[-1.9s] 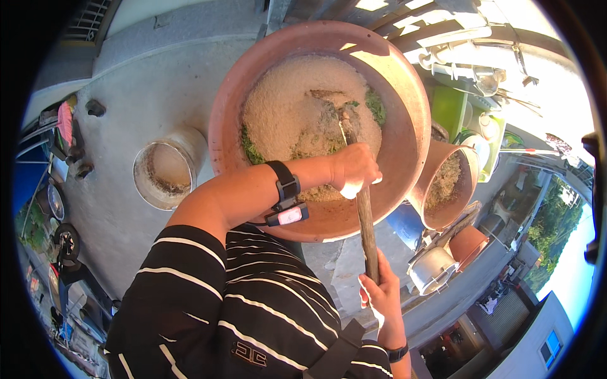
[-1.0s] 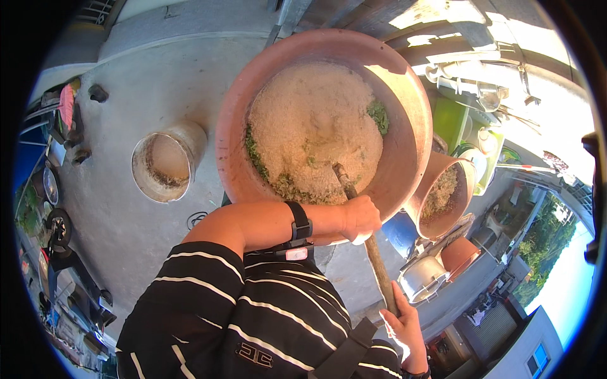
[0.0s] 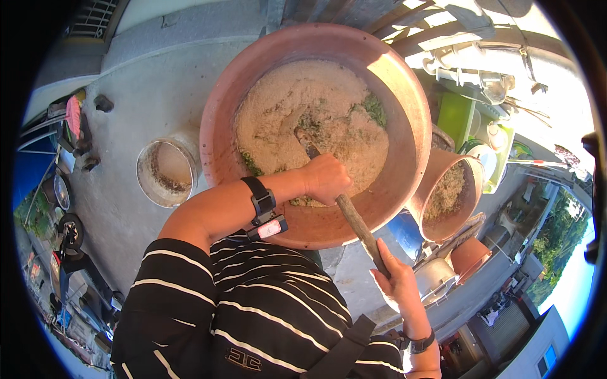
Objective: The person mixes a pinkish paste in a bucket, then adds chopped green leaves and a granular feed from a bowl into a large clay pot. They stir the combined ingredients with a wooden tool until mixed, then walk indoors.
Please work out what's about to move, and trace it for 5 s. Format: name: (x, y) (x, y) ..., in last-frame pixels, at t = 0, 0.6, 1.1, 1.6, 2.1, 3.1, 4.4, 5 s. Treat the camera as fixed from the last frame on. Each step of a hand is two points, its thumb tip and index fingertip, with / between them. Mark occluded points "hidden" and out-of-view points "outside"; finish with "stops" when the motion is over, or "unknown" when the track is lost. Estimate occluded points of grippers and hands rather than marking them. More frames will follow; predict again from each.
wooden-handled mixing tool: (343, 202) (374, 188) (384, 187) (375, 167) (374, 181) (400, 212) (369, 163) (407, 188)
left hand: (335, 197)/(336, 190) (370, 180)/(375, 176) (379, 185)/(385, 180) (372, 167)/(375, 163) (369, 179)/(368, 177) (385, 204)/(385, 200) (359, 167)/(360, 157) (390, 183)/(393, 174)
right hand: (374, 273)/(381, 239) (364, 267)/(376, 240) (372, 266)/(376, 246) (375, 257)/(387, 227) (383, 263)/(396, 233) (426, 283)/(434, 249) (453, 220)/(431, 186) (443, 260)/(446, 223)

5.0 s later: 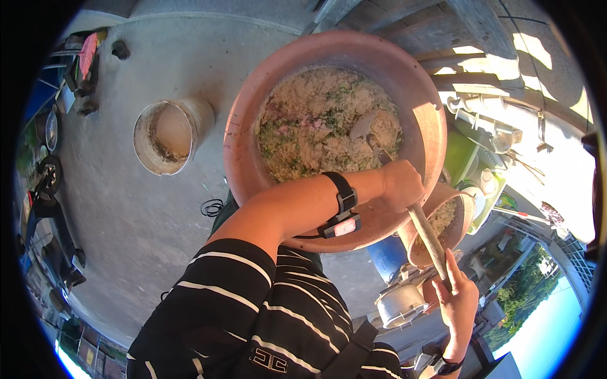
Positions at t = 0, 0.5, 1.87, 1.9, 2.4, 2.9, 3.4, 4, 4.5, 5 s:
wooden-handled mixing tool: (414, 208) (369, 197) (359, 216) (357, 228) (355, 216) (364, 219) (417, 119) (331, 205) (349, 222) (354, 244)
left hand: (396, 201)/(401, 193) (356, 195)/(360, 188) (350, 201)/(355, 197) (346, 215)/(351, 211) (342, 202)/(347, 199) (351, 206)/(353, 200) (428, 164)/(419, 152) (386, 308)/(350, 279) (481, 230)/(442, 245) (502, 357)/(451, 324)
right hand: (435, 280)/(445, 247) (402, 270)/(412, 237) (351, 286)/(362, 262) (349, 301)/(360, 276) (354, 295)/(368, 266) (382, 295)/(396, 262) (365, 218)/(423, 184) (293, 159)/(302, 173) (296, 191)/(308, 197) (294, 189)/(306, 199)

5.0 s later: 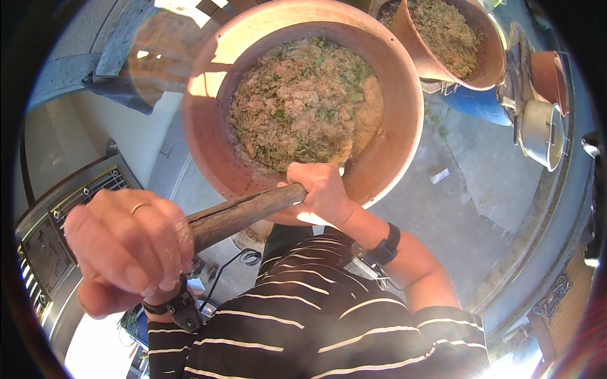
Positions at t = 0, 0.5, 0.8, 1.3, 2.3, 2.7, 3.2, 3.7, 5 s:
wooden-handled mixing tool: (283, 197) (278, 164) (267, 141) (284, 130) (294, 105) (282, 173) (279, 144) (259, 142) (387, 157)
left hand: (83, 300)/(156, 265) (64, 263)/(128, 259) (139, 185)/(175, 200) (154, 128)/(191, 150) (164, 134)/(194, 141) (54, 265)/(115, 260) (95, 327)/(138, 282) (93, 307)/(123, 286) (374, 216)/(393, 163)
right hand: (285, 186)/(298, 181) (287, 168)/(303, 161) (276, 146)/(284, 137) (297, 141)/(303, 131) (315, 119)/(317, 107) (291, 183)/(305, 175) (296, 151)/(307, 141) (298, 145)/(304, 130) (406, 129)/(386, 125)

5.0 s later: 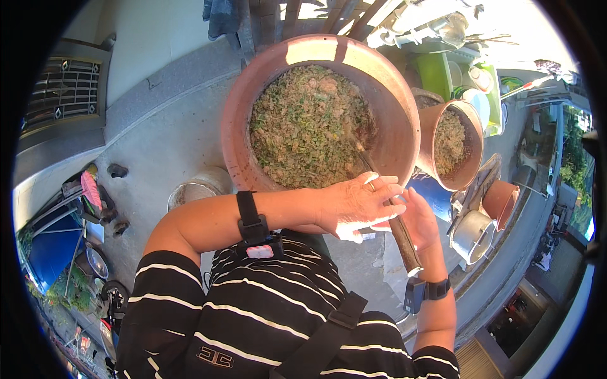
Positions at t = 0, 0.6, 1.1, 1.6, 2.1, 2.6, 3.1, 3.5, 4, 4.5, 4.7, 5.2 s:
wooden-handled mixing tool: (387, 204) (351, 179) (387, 193) (390, 210) (399, 241) (373, 170) (375, 164) (389, 203) (401, 207) (400, 206) (371, 177) (392, 178)
left hand: (367, 238)/(400, 209) (349, 170)/(350, 166) (381, 182)/(379, 180) (385, 193)/(383, 194) (392, 227)/(391, 226) (373, 165)/(373, 160) (373, 161)/(373, 159) (378, 196)/(378, 193) (388, 193)/(390, 189) (385, 197)/(389, 193) (355, 174)/(359, 168) (379, 177)/(378, 168)
right hand: (404, 193)/(387, 183) (368, 263)/(377, 225) (400, 273)/(407, 238) (408, 282)/(414, 247) (412, 307)/(421, 272) (385, 251)/(394, 217) (395, 248)/(399, 212) (416, 279)/(418, 244) (431, 279)/(431, 244) (428, 281)/(431, 246) (419, 250)/(415, 212) (451, 243)/(438, 208)

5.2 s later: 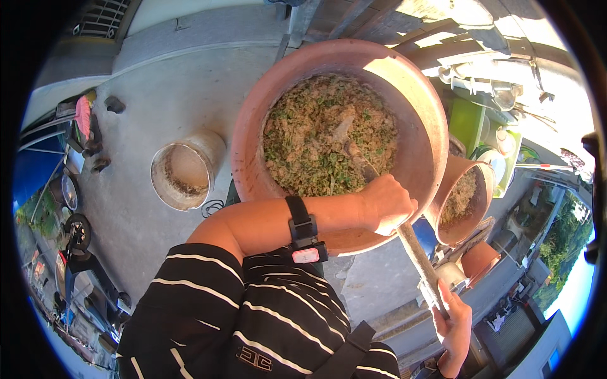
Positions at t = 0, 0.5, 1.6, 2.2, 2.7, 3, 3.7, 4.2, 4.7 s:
wooden-handled mixing tool: (400, 223) (419, 209) (415, 185) (435, 187) (381, 169) (417, 192) (354, 192) (367, 215) (393, 180)
left hand: (386, 215)/(389, 205) (405, 195)/(409, 189) (401, 185)/(397, 179) (421, 184)/(424, 176) (368, 170)/(371, 160) (395, 188)/(398, 180) (357, 184)/(350, 182) (372, 207)/(368, 206) (394, 179)/(391, 177)
right hand: (432, 305)/(435, 271) (447, 296)/(453, 260) (488, 253)/(472, 224) (481, 261)/(474, 227) (441, 232)/(433, 204) (461, 258)/(460, 228) (459, 216)/(429, 201) (467, 222)/(435, 217) (481, 238)/(459, 214)

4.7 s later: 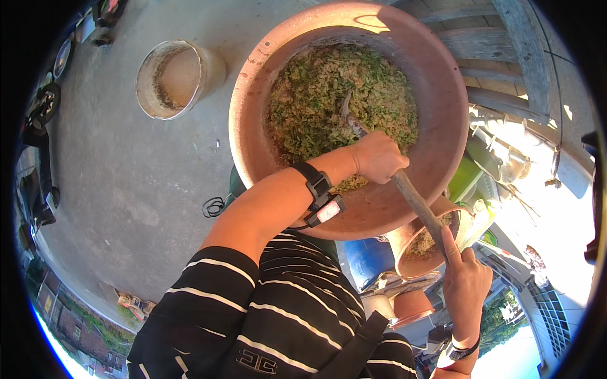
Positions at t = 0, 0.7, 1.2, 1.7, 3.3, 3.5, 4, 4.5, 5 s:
wooden-handled mixing tool: (397, 176) (417, 232) (377, 210) (391, 238) (386, 223) (365, 198) (420, 204) (388, 220) (368, 214)
left hand: (394, 179)/(393, 174) (409, 229)/(409, 226) (368, 207)/(370, 202) (377, 231)/(378, 225) (370, 220)/(371, 217) (359, 192)/(358, 188) (408, 201)/(411, 195) (373, 205)/(379, 200) (362, 203)/(364, 199)
right hand: (462, 271)/(456, 236) (437, 321)/(448, 291) (414, 296)/(417, 270) (418, 313)/(425, 287) (457, 283)/(460, 268) (433, 271)/(438, 262) (446, 298)/(456, 286) (405, 307)/(418, 292) (348, 309)/(350, 303)

